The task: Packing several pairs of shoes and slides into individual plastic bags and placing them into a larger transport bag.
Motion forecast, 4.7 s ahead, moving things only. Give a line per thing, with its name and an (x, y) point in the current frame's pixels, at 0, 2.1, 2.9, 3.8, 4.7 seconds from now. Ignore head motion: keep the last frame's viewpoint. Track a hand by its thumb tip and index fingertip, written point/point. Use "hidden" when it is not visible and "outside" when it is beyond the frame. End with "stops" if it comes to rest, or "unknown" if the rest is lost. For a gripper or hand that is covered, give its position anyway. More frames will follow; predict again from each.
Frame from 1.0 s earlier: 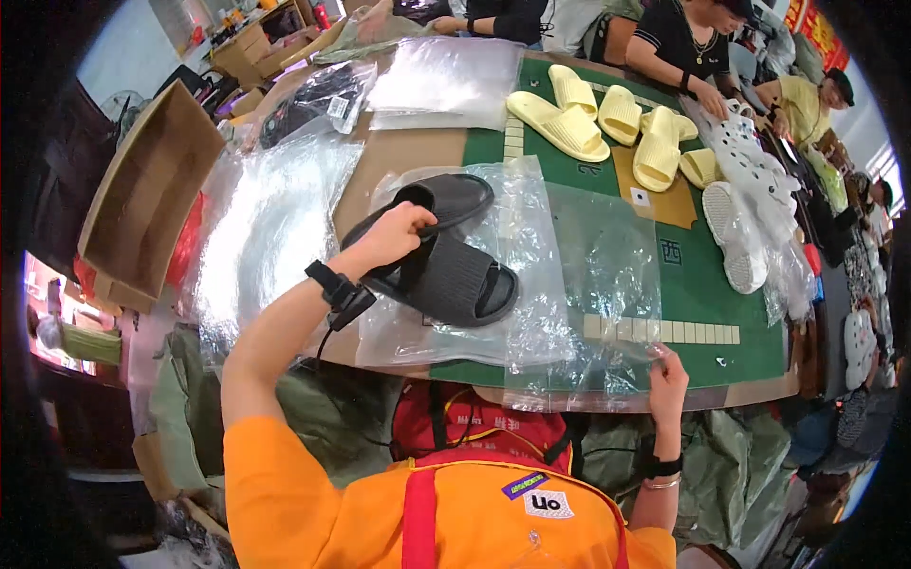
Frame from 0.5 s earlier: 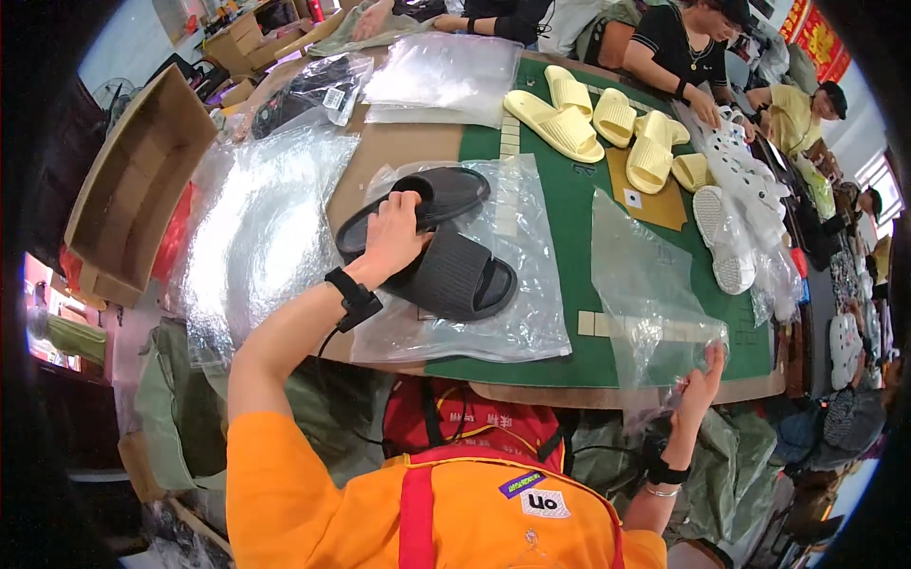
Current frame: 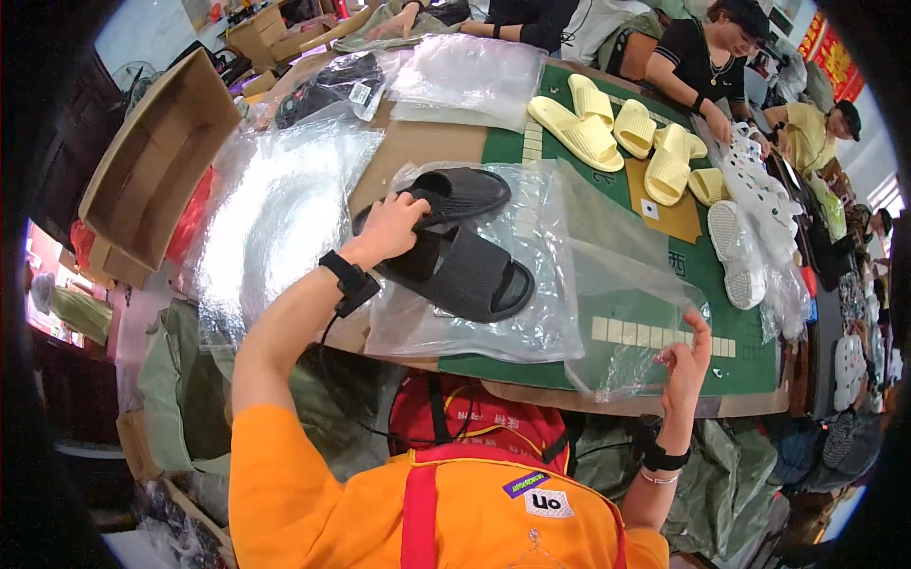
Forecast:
pair of black slides: (453, 245) (533, 290) (522, 227) (487, 246) (127, 333)
clear plastic bag: (626, 292) (642, 246) (549, 223) (498, 252) (120, 343)
left hand: (405, 232)/(423, 210) (496, 277)/(520, 250) (482, 232)/(479, 230) (474, 391)/(492, 347) unknown
right hand: (674, 348)/(688, 311) (595, 340)/(612, 280) (511, 358)/(486, 298) (523, 319)/(526, 305) (478, 323)/(467, 312)

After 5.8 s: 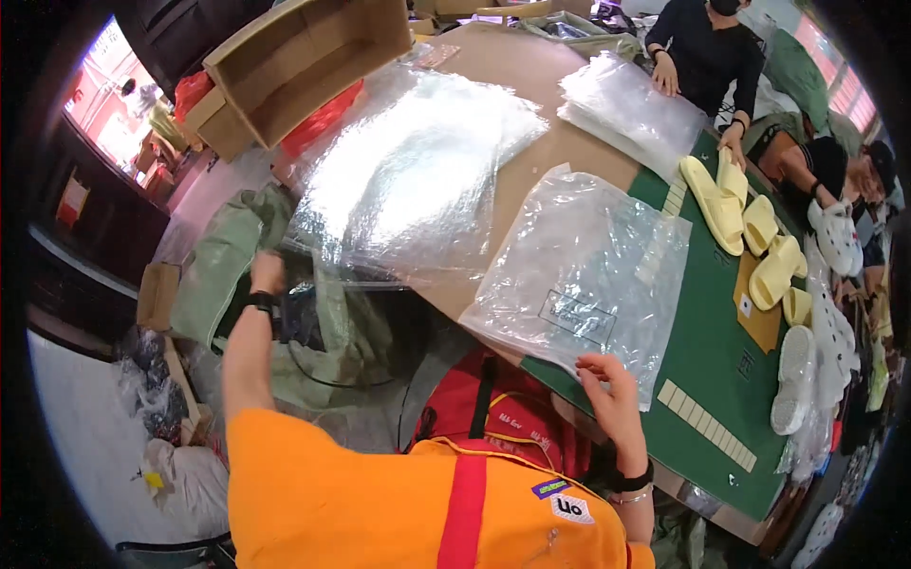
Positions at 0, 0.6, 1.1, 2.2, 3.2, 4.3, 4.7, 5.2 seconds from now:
clear plastic bag: hidden hidden (442, 174) (584, 261) (548, 279) (592, 278) (594, 276) (599, 274)
large green woven sack: (292, 306) (292, 306) (292, 306) (292, 306) (292, 306) (229, 342) (219, 353) (219, 353)
left hand: (291, 255)/(291, 250) (438, 252)/(431, 227) (424, 172)/(428, 169) (578, 337)/(577, 331) (565, 344)/(565, 332) (352, 404)/(357, 365) (358, 420)/(356, 374) (319, 400)/(326, 391)
right hand: (586, 373)/(585, 359) (582, 385)/(580, 368) (585, 379)/(583, 363) (598, 376)/(614, 343) (617, 353)/(618, 342) (650, 354)/(654, 346) stops

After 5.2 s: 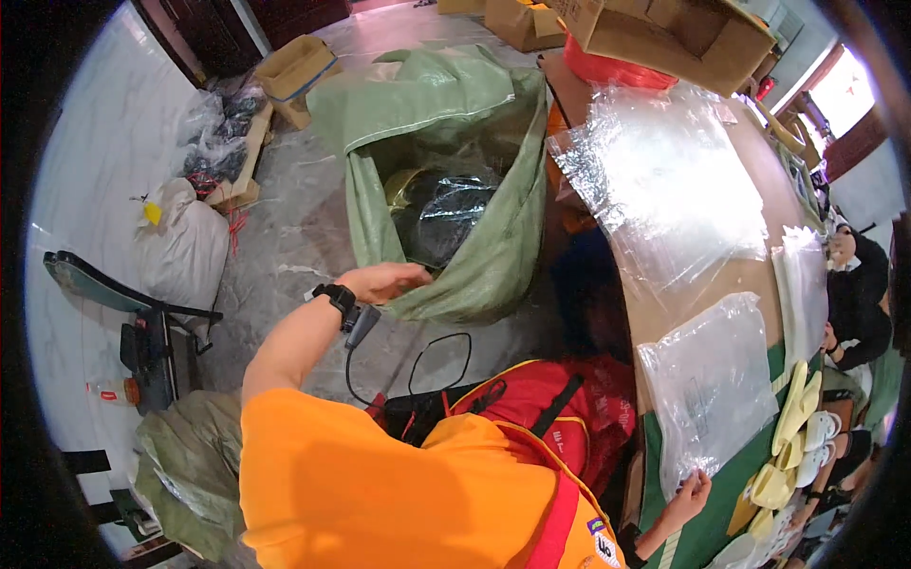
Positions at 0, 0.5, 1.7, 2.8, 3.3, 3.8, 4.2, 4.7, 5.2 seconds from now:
clear plastic bag: (712, 387) (705, 374) (710, 380) (711, 381) (710, 381) (704, 374) (703, 374) (709, 380) (721, 421)
large green woven sack: (441, 185) (575, 158) stops
left hand: (415, 284)/(423, 280) (453, 254)/(469, 230) (487, 258)/(508, 232) (484, 262)/(504, 232) (481, 258)/(499, 231) (487, 258)/(499, 230) (488, 257)/(500, 233) (479, 261)/(493, 231) (614, 172)/(619, 157)
right hand: (694, 474)/(698, 470) (678, 475)/(683, 471) (667, 472)/(676, 469) (666, 470)/(676, 467) (665, 470)/(674, 468) (663, 468)/(671, 467) (667, 469)/(673, 468) (678, 475)/(686, 470) (672, 508)/(669, 508)

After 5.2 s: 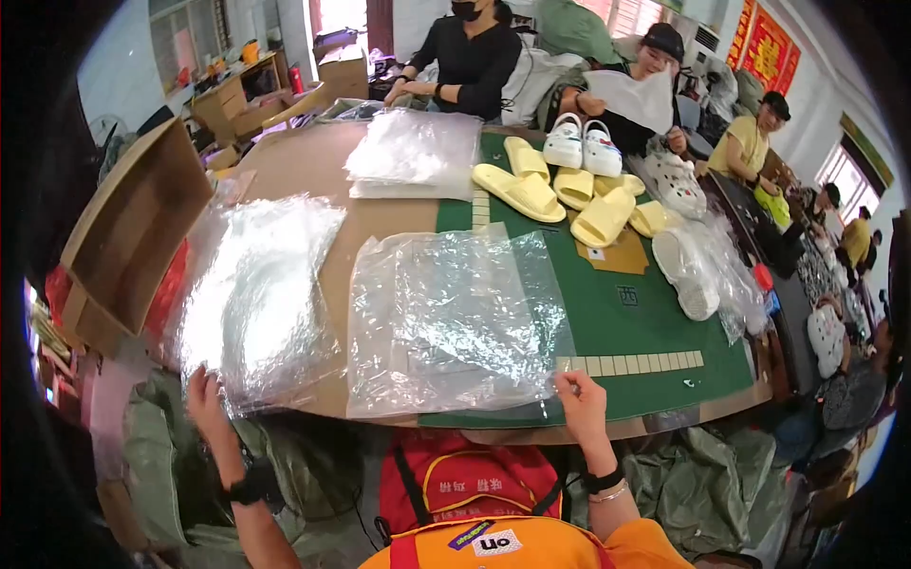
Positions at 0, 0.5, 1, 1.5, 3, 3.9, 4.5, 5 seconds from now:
clear plastic bag: (477, 316) (512, 328) (531, 316) (537, 315) (504, 324) (527, 319) (526, 320) (518, 291)
pair of yellow slides: (521, 182) (532, 190) (527, 195) (522, 207) (387, 334) (403, 336) (339, 258) (488, 416)
left hand: (221, 375)/(215, 360) (529, 201)/(520, 184) (533, 175)/(518, 158) (523, 189)/(501, 169) (368, 329)/(368, 320) (382, 331)/(390, 320) (336, 272)/(343, 259) (459, 407)/(484, 379)
right hand: (559, 380)/(563, 380) (572, 403)/(573, 402) (570, 411)/(572, 405) (572, 411)/(576, 402) (565, 407)/(573, 383) (604, 395)/(602, 393) (582, 367)/(573, 356) (542, 363)/(540, 327)

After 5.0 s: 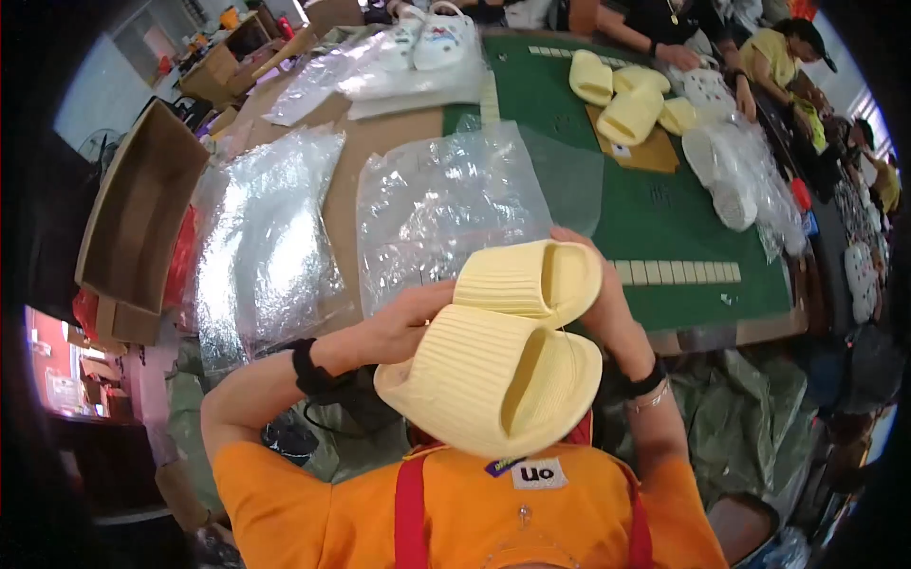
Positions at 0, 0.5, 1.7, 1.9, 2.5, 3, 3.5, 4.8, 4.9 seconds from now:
clear plastic bag: (527, 192) (576, 187) (606, 250) (607, 240) (586, 230) (583, 233) (598, 167) (528, 242) (527, 245)
pair of yellow slides: (501, 341) (467, 288) (498, 285) (501, 287) (520, 270) (523, 265) (583, 169) (538, 223) (538, 223)
left hand: (468, 334)/(494, 298) (444, 283)/(440, 278) (485, 283)/(477, 277) (499, 286)/(487, 277) (471, 281)/(474, 277) (458, 227)/(463, 226) (444, 74)/(452, 78) (408, 307)/(410, 311) (440, 327)/(445, 319)
right hand: (562, 274)/(555, 232) (567, 285)/(543, 248) (550, 362)/(518, 338) (577, 335)/(564, 295) (583, 339)/(569, 315) (568, 324)/(573, 313) (734, 205)/(736, 202) (523, 367)/(521, 355) (527, 366)/(528, 354)

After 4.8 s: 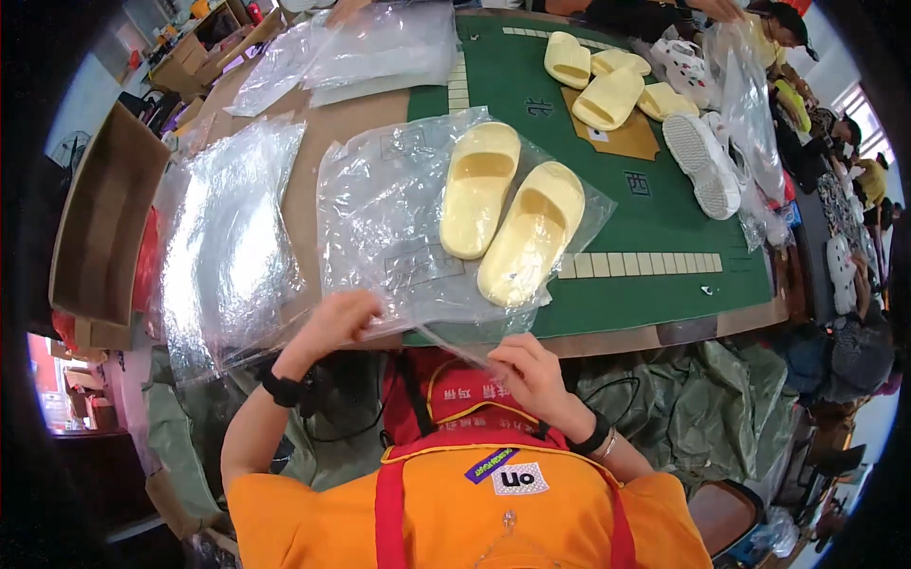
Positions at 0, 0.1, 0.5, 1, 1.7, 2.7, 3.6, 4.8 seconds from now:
clear plastic bag: (498, 235) (497, 238) (511, 236) (511, 240) (511, 236) (524, 226) (530, 212) (242, 443)
pair of yellow slides: (508, 213) (508, 213) (508, 213) (512, 214) (515, 208) (522, 214) (539, 193) (235, 442)
left hand: (372, 307)/(375, 309) (406, 327)/(411, 318) (457, 294)/(469, 277) (497, 304)/(506, 265) (486, 242)/(467, 195) (422, 211)/(412, 171) (526, 222)/(522, 211) (253, 466)/(253, 456)
right hand: (494, 368)/(492, 356) (499, 367)/(499, 356) (514, 366)/(519, 354) (496, 376)/(499, 364) (506, 369)/(510, 360) (527, 319)/(523, 322) (545, 253)/(529, 251) (425, 383)/(410, 369)

